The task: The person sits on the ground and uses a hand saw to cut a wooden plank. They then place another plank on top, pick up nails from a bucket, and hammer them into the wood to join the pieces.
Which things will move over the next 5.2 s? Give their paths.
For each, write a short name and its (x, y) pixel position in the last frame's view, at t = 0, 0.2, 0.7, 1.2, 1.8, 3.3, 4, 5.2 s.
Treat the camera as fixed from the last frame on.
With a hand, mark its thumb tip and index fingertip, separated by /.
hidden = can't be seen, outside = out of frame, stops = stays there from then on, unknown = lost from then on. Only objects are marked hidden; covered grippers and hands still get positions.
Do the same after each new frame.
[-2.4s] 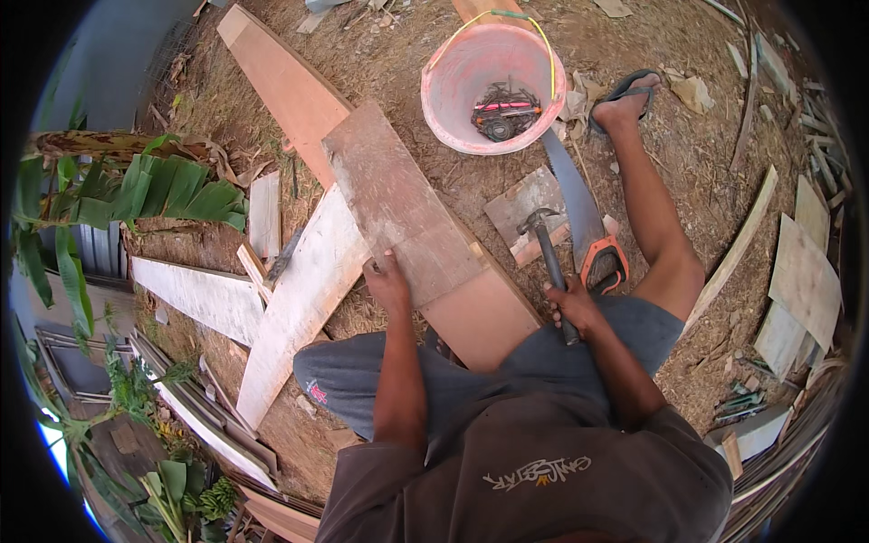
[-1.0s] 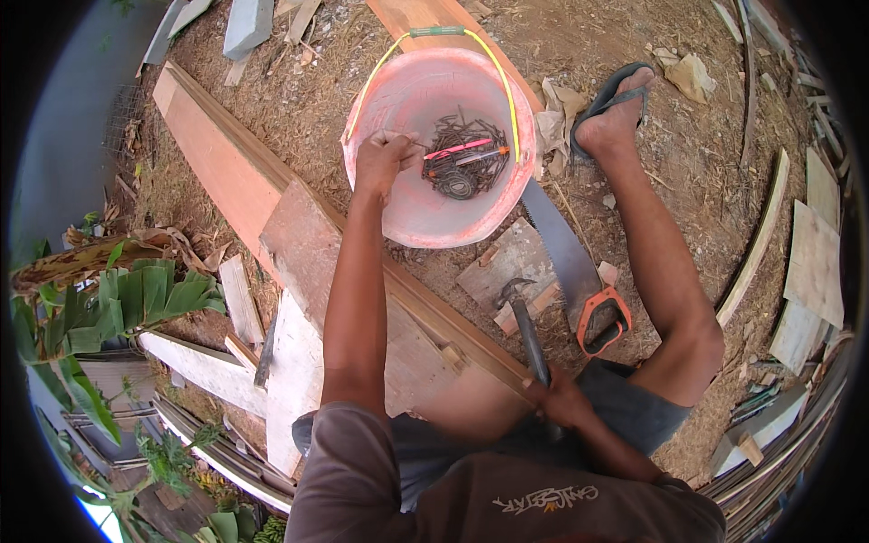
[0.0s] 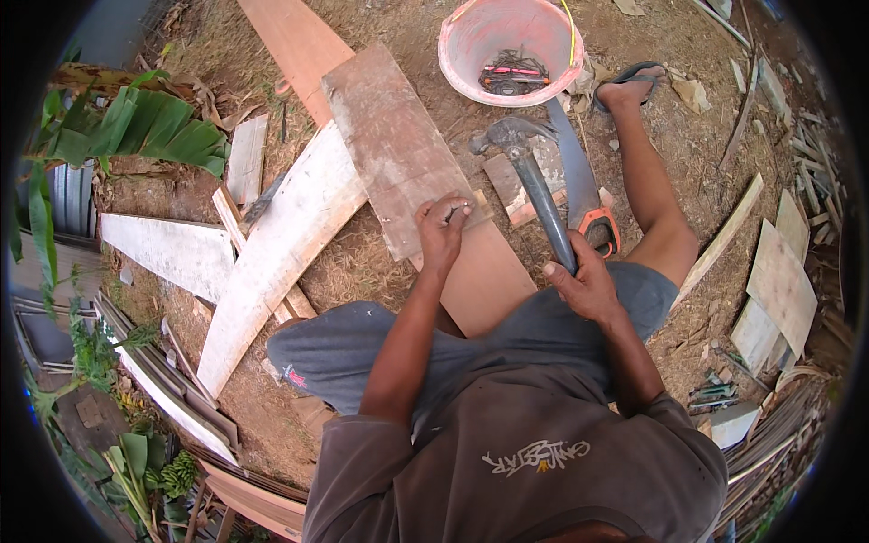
claw hammer: (535, 187) (516, 209) (521, 207) (534, 176) (678, 159) (693, 151) (527, 223) (532, 210)
left hand: (469, 209)/(468, 205) (471, 210)/(471, 208) (473, 213)/(470, 208) (449, 197)/(443, 180) (440, 184)/(420, 163) (436, 185)/(418, 165) (433, 182)/(416, 162) (379, 189)/(377, 193)
right hand: (544, 267)/(550, 241) (540, 281)/(546, 250) (550, 283)/(556, 251) (565, 270)/(565, 245) (591, 271)/(584, 244) (614, 260)/(603, 229) (560, 257)/(570, 240) (535, 243)/(548, 223)

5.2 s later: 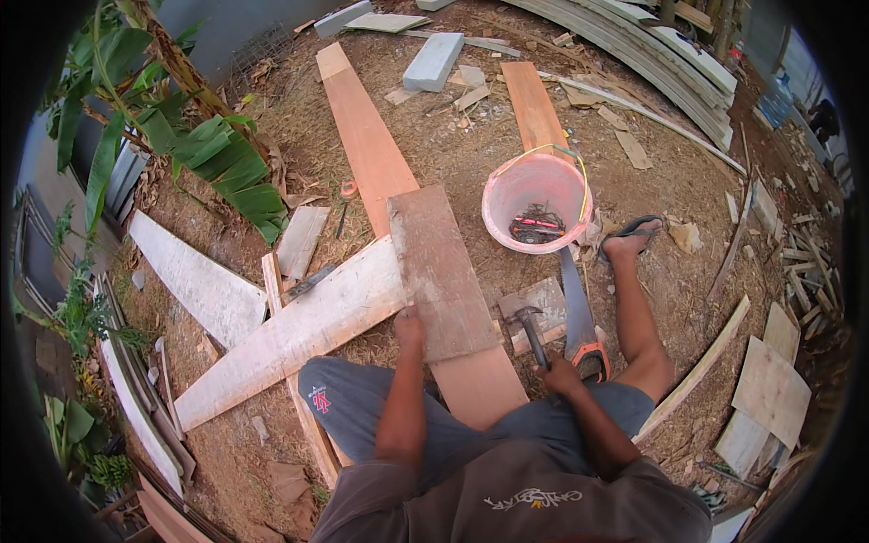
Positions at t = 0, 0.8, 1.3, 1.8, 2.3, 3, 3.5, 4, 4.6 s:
short brown plywood board: (441, 271) (616, 261) (704, 254) stops
long tapered plank, white on one side and brown on the other: (296, 333) (296, 333) (296, 333) (297, 337) (294, 332) (387, 299) (404, 321) (399, 333) (396, 345)
pink bucket of nails: (536, 204) (536, 204) (536, 204) (536, 204) (536, 204) (536, 204) (536, 204) (568, 174) (647, 173)
left hand: (413, 302)/(409, 306) (479, 300)/(469, 284) (370, 291)/(356, 288) (370, 330)/(356, 300) (356, 322)/(345, 298) (458, 236)/(451, 219) (449, 262)/(443, 240) (378, 299)/(364, 285) (361, 301)/(355, 305)
right hand: (534, 366)/(546, 352) (627, 338)/(626, 323) (692, 269)/(704, 264) (556, 370)/(558, 356) (562, 358)/(561, 344) (556, 360)/(556, 345) (570, 247)/(573, 250) (590, 211)/(589, 209) (657, 199)/(656, 197)

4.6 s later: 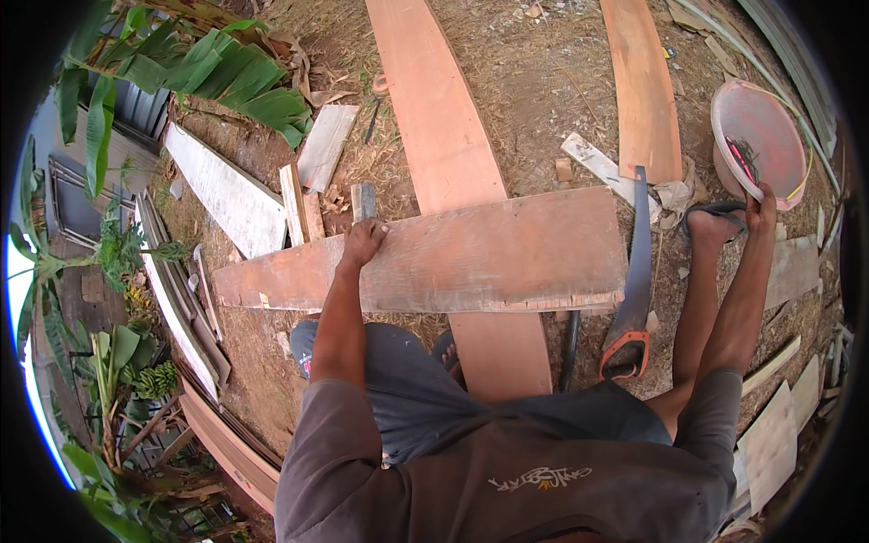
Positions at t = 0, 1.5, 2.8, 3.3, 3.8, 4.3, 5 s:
long tapered plank, white on one side and brown on the other: (432, 261) (448, 227) (434, 232) (439, 229) (435, 235) (440, 235) (448, 232)
hand saw with orange handle: (634, 285) (635, 295) (662, 343) (507, 249) (491, 237) (488, 231) (485, 225)
left hand: (385, 227)/(380, 229) (463, 224)/(441, 184) (453, 217)/(444, 187) (439, 224)/(425, 191) (438, 227)/(422, 193) (442, 237)/(427, 199) (469, 254)/(452, 207)
right hand: (760, 182)/(758, 177) (605, 367)/(611, 357) (644, 391)/(648, 378) (533, 312)/(537, 299) (514, 294)/(523, 284) stops

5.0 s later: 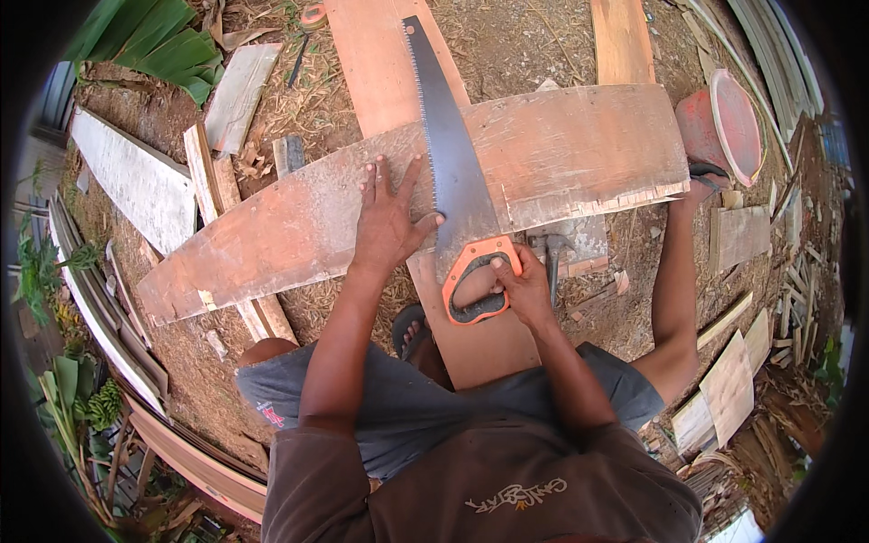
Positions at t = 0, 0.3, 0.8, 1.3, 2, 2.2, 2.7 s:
right hand: (493, 258)/(496, 252) (494, 259)/(495, 253) (493, 259)/(493, 251) (489, 260)/(489, 253) (500, 263)/(515, 245) (552, 269)/(561, 247) unknown

